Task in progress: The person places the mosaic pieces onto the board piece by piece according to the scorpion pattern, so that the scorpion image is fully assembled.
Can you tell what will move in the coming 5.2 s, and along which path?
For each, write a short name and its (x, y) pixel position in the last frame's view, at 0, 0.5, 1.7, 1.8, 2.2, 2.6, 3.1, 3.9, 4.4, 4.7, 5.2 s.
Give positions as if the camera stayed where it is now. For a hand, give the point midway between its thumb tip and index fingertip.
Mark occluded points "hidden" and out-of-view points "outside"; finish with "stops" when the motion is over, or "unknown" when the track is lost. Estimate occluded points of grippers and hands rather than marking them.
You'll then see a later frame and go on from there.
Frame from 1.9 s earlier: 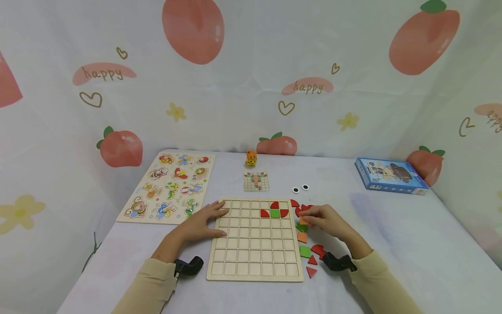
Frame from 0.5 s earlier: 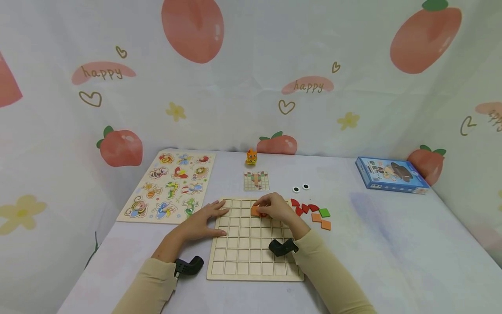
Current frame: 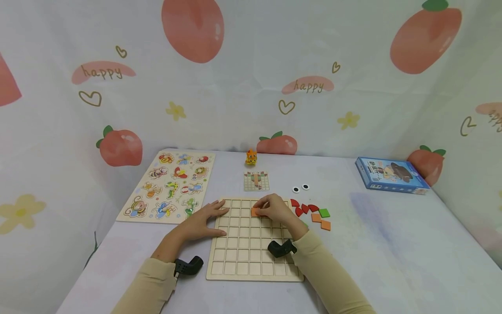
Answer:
red quarter-circle tile: (314, 208) (314, 208) (314, 208) (314, 208) (314, 208) (313, 208) (312, 207) (310, 203) (294, 202) (282, 204) (265, 208)
right hand: (251, 211) (251, 211) (287, 200) (292, 200) (306, 200) (310, 206) (310, 210) (308, 205) (292, 204) (280, 205) (264, 207)

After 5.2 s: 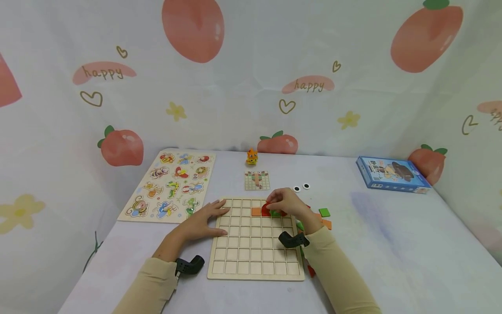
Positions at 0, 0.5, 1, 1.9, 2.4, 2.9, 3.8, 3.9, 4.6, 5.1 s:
red quarter-circle tile: (266, 208) (251, 210) (245, 213) stops
right hand: (265, 207) (248, 208) (242, 211) (244, 211) (261, 205) (289, 205) (319, 204) (321, 205) (323, 214) (323, 214)

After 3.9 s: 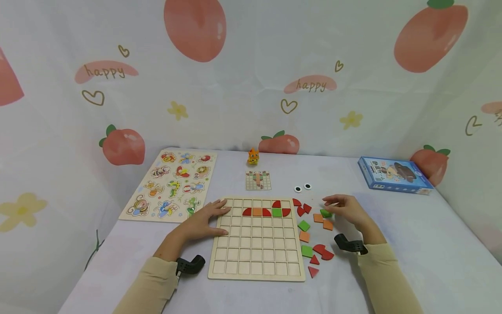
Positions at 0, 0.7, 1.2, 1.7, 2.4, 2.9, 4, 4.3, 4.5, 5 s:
green square tile: (325, 213) (327, 212) (327, 212) (325, 202) (290, 203) (262, 205) (237, 209) stops
right hand: (322, 205) (324, 214) (324, 214) (321, 203) (285, 202) (257, 203) (233, 208) stops

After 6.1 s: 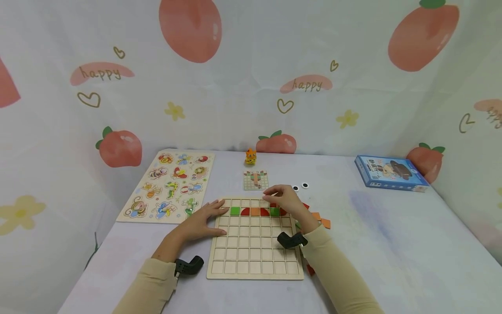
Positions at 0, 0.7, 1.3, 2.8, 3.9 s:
right hand: (262, 197) (295, 195) (302, 205) (302, 209) (303, 211)

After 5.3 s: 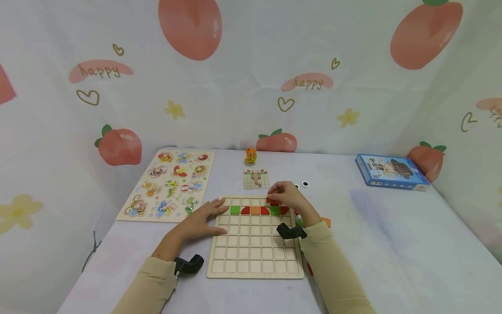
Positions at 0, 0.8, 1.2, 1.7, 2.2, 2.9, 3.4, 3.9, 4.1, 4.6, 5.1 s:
red quarter-circle tile: (271, 200) (241, 199) (238, 198) (235, 200) stops
right hand: (266, 197) (238, 196) (235, 196) (232, 198) (231, 201) (240, 197) (266, 195) (288, 202) (291, 206) (294, 211) (295, 213)

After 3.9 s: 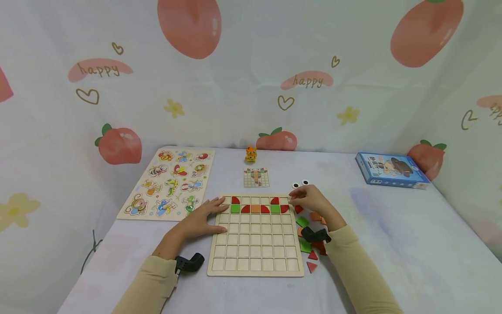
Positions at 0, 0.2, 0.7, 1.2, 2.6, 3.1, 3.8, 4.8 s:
red quarter-circle tile: (299, 209) (299, 209) (298, 207) (297, 207) (246, 199) (226, 204) stops
right hand: (288, 200) (291, 204) (294, 209) (295, 212) (243, 200) (223, 205) (222, 209) (265, 202)

